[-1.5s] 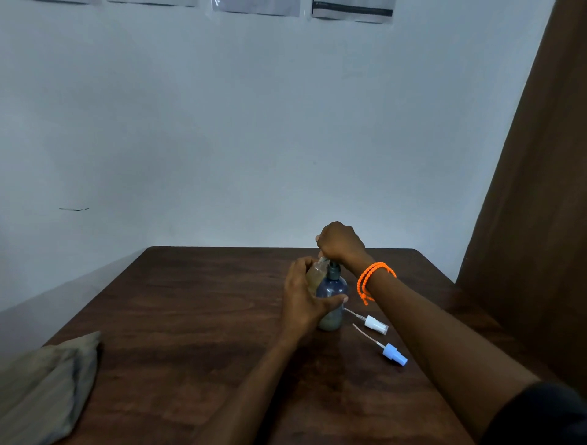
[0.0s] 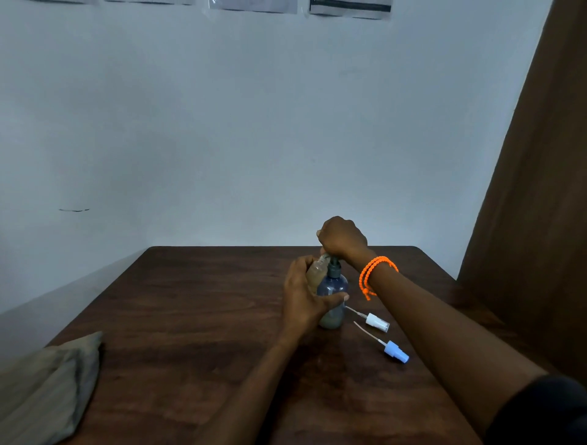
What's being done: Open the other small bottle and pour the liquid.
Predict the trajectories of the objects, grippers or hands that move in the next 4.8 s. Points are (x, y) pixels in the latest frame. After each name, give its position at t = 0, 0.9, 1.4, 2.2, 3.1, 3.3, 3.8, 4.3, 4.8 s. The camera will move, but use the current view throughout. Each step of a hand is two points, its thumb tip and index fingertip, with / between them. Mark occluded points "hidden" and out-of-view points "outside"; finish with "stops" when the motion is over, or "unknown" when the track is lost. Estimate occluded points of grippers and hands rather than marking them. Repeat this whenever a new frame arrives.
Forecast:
left hand: (347, 295)/(321, 266) (345, 295)/(319, 267) (345, 295)/(320, 267) (345, 295)/(321, 268) (345, 294)/(320, 268) (346, 294)/(320, 268) (347, 295)/(320, 272) (333, 273)/(321, 271) (333, 272)/(321, 270)

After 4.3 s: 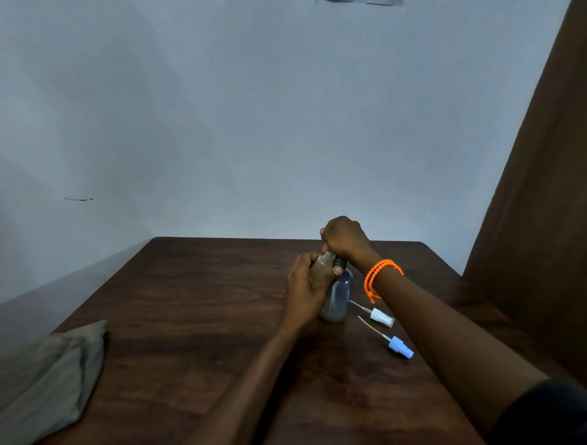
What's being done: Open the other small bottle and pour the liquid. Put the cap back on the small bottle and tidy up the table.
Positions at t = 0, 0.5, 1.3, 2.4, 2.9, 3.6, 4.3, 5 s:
slim small clear bottle: (321, 269) (321, 269) (320, 267) (319, 268) (307, 274) (291, 298) (281, 297) (281, 294)
white spray cap with tube: (381, 317) (381, 317) (381, 317) (381, 317) (381, 317) (351, 205) (286, 270) (284, 276)
left hand: (338, 266)/(326, 265) (338, 266)/(326, 263) (337, 265)/(325, 261) (333, 263)/(323, 259) (326, 270)/(315, 266) (310, 301)/(298, 290) (300, 297)/(282, 290) (299, 296)/(279, 287)
right hand: (325, 234)/(325, 244) (326, 233)/(325, 243) (323, 231)/(323, 241) (331, 208)/(326, 229) (378, 310)/(382, 305) (347, 215)/(342, 200) (287, 278)/(279, 263) (274, 275)/(285, 264)

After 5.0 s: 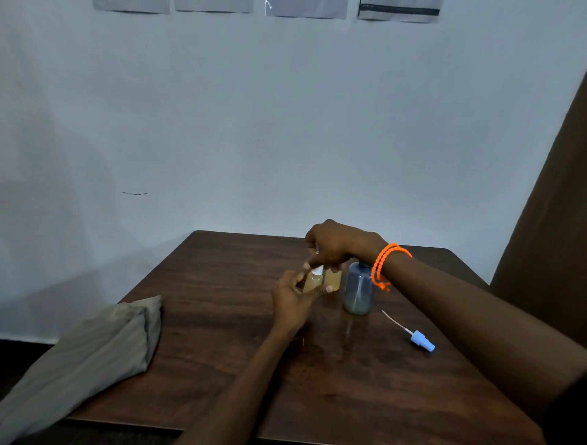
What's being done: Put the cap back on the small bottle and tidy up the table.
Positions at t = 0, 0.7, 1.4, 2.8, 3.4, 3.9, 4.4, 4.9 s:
blue-grey pump dispenser bottle: (359, 285) (359, 285) (359, 285) (359, 285) (359, 285) (359, 285) (386, 279) (411, 277)
slim small clear bottle: (312, 284) (311, 284) (311, 283) (310, 282) (296, 286) (301, 290) (302, 290) (299, 284)
white spray cap with tube: (317, 267) (315, 260) (316, 260) (313, 259) (298, 267) stops
left hand: (329, 287)/(310, 278) (328, 284)/(310, 278) (328, 284)/(310, 279) (327, 284)/(310, 279) (314, 285)/(302, 283) (306, 268)/(297, 265) (305, 270)/(295, 268) (310, 280)/(301, 270)
right hand: (308, 265)/(318, 257) (309, 270)/(321, 266) (313, 274)/(307, 258) (313, 271)/(312, 259) (323, 233)/(336, 225) (363, 264)/(376, 243) (364, 283)/(374, 264) (352, 253)/(371, 238)

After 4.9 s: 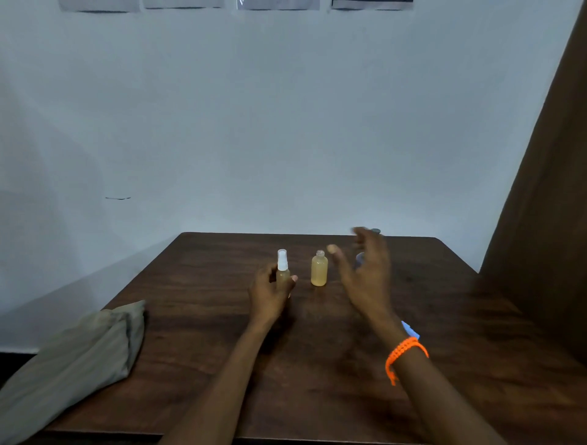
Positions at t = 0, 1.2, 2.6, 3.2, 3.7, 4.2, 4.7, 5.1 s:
blue-grey pump dispenser bottle: (364, 260) (364, 260) (364, 260) (364, 260) (364, 260) (364, 260) (365, 252) (357, 234)
wider small clear bottle: (319, 269) (319, 269) (323, 283) (322, 283) (321, 284) (320, 284) (323, 262) (320, 245)
blue spray cap with tube: (409, 330) hidden (329, 254) (328, 247) (322, 264) (322, 265) (323, 246) (320, 232)
left hand: (294, 276)/(285, 267) (301, 284)/(268, 263) (330, 293)/(317, 286) (330, 292)/(316, 286) (330, 293)/(317, 282) (333, 293)/(319, 283) (327, 270)/(322, 268) (323, 254)/(322, 253)
right hand: (331, 247)/(351, 231) (330, 292)/(342, 276) (332, 253)/(323, 253) (335, 242)/(323, 244) (307, 266)/(330, 261) (353, 264)/(374, 272) (350, 271)/(364, 255) (346, 250)/(360, 240)

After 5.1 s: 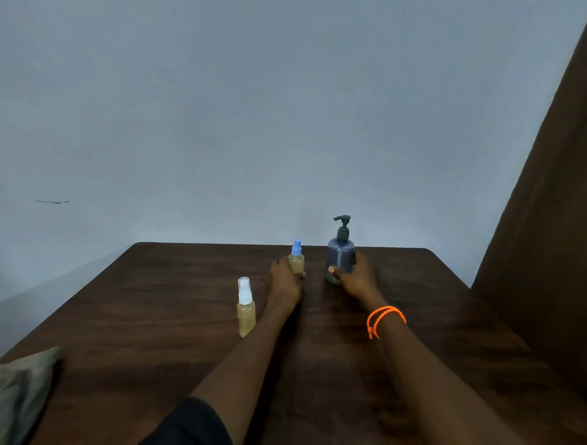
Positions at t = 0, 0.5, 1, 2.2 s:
slim small clear bottle: (246, 318) (246, 318) (246, 318) (257, 272)
white spray cap with tube: (245, 291) (245, 291) (245, 291) (255, 250)
left hand: (300, 274)/(298, 274) (308, 287)/(274, 261) (247, 337)/(223, 318) (244, 282)/(245, 277)
right hand: (327, 270)/(344, 256) (337, 284)/(362, 273) (263, 338)/(273, 313) (264, 280)/(265, 279)

